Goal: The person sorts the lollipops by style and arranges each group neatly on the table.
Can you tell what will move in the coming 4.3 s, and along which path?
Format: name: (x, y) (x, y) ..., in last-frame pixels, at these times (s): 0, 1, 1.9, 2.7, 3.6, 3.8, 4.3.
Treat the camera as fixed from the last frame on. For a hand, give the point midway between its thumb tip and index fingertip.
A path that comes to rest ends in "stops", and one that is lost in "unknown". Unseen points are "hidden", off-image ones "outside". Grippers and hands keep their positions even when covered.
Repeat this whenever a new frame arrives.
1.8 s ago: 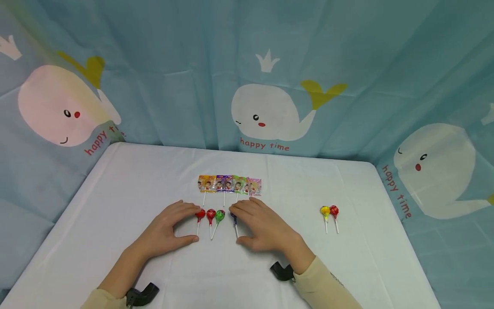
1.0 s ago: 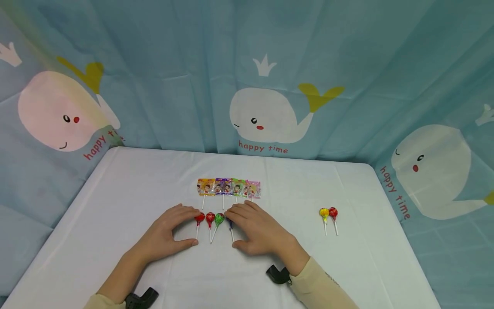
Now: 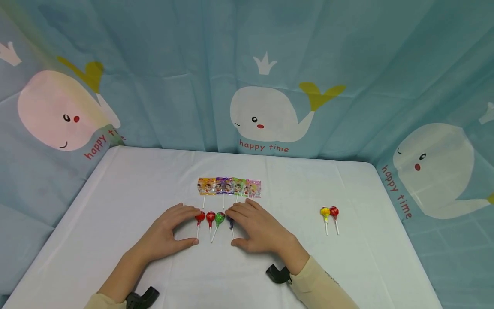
right hand: (222, 229) (221, 227) (244, 221) (269, 220) (292, 218) (297, 217) (310, 217)

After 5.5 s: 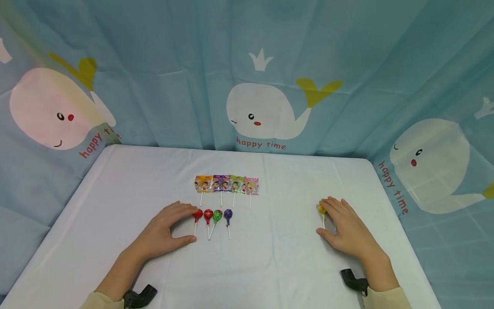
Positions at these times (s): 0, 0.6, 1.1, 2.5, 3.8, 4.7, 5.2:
yellow round lollipop: (323, 214) (322, 214) (321, 214) (304, 210) (290, 208) (274, 208) (267, 209)
right hand: (316, 218) (317, 218) (316, 219) (298, 215) (282, 213) (266, 213) (259, 215)

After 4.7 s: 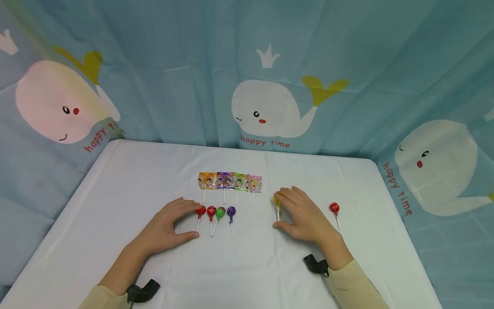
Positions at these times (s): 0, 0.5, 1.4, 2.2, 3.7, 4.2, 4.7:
yellow round lollipop: (278, 206) (271, 207) (257, 211) (245, 214) hidden (243, 215) (243, 215)
right hand: (270, 211) (263, 213) (248, 217) (236, 221) unknown

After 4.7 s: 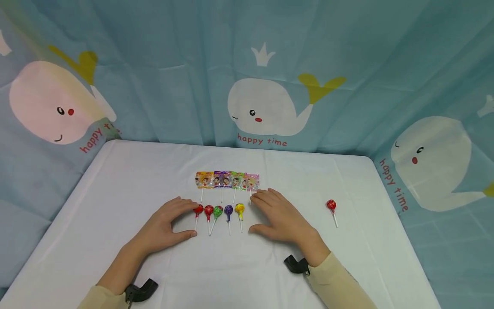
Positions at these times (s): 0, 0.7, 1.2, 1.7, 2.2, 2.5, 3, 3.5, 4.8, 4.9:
right hand: (245, 215) (261, 212) (277, 210) (287, 210) (298, 209) (304, 209) (313, 210) (320, 212) (324, 215) (323, 214)

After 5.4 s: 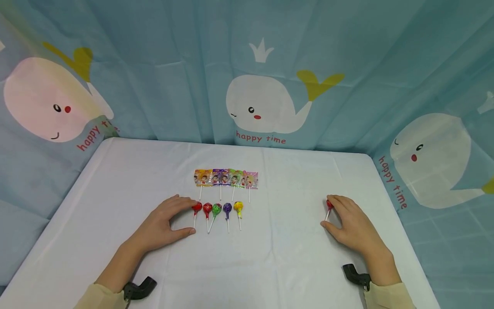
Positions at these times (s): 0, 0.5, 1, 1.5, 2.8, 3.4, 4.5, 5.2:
red round lollipop: (330, 209) (320, 206) (310, 204) (297, 203) (276, 202) (266, 203) (251, 211) (252, 211)
right hand: (321, 212) (313, 209) (303, 208) (289, 206) (269, 205) (258, 208) (243, 216) (242, 218)

